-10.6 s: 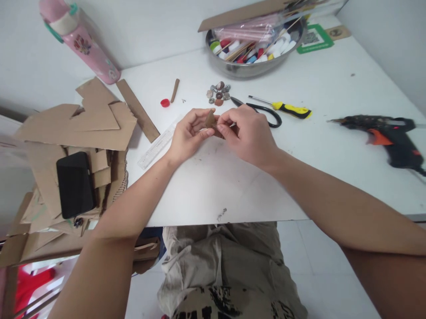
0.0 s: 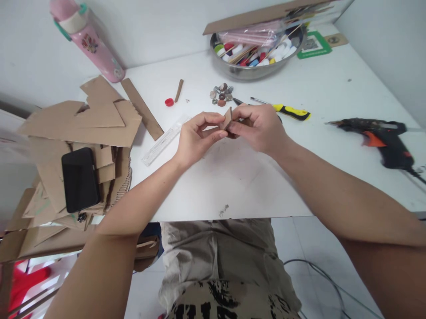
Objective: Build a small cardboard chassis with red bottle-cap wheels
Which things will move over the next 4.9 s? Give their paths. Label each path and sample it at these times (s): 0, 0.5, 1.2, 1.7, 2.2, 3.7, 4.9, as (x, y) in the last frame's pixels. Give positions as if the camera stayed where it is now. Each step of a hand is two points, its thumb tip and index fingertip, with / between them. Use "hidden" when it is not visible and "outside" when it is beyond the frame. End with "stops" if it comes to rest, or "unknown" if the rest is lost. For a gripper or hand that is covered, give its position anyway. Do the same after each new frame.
small cardboard chassis with thin axle: (228, 122) (222, 120) (223, 119) (223, 124) (222, 120) (217, 117) (218, 116)
left hand: (225, 135)/(221, 122) (223, 128)/(217, 122) (223, 129)/(215, 122) (225, 133)/(215, 125) (224, 132)/(215, 121) (218, 122)/(207, 125) (212, 125)/(212, 121)
right hand: (217, 125)/(226, 133) (218, 123)/(220, 130) (216, 123)/(222, 129) (213, 127)/(224, 133) (221, 121)/(221, 133) (219, 119)/(216, 129) (213, 127)/(225, 132)

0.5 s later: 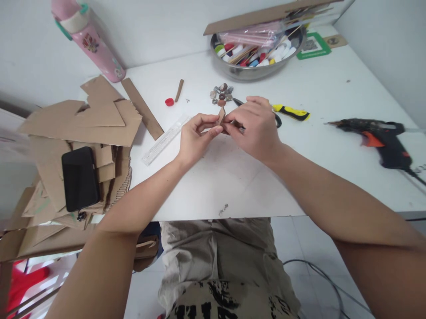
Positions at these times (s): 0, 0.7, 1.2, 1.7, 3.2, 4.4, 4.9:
small cardboard chassis with thin axle: (222, 120) (223, 119) (223, 124) (222, 120) (217, 117) (218, 116) (214, 129)
left hand: (223, 128)/(217, 122) (223, 129)/(215, 122) (225, 132)/(215, 125) (224, 131)/(215, 121) (218, 121)/(208, 124) (212, 125)/(212, 121) (210, 134)/(212, 121)
right hand: (218, 122)/(220, 130) (216, 122)/(222, 128) (213, 127)/(224, 132) (221, 121)/(221, 133) (219, 119)/(216, 129) (213, 127)/(225, 132) (219, 133)/(219, 135)

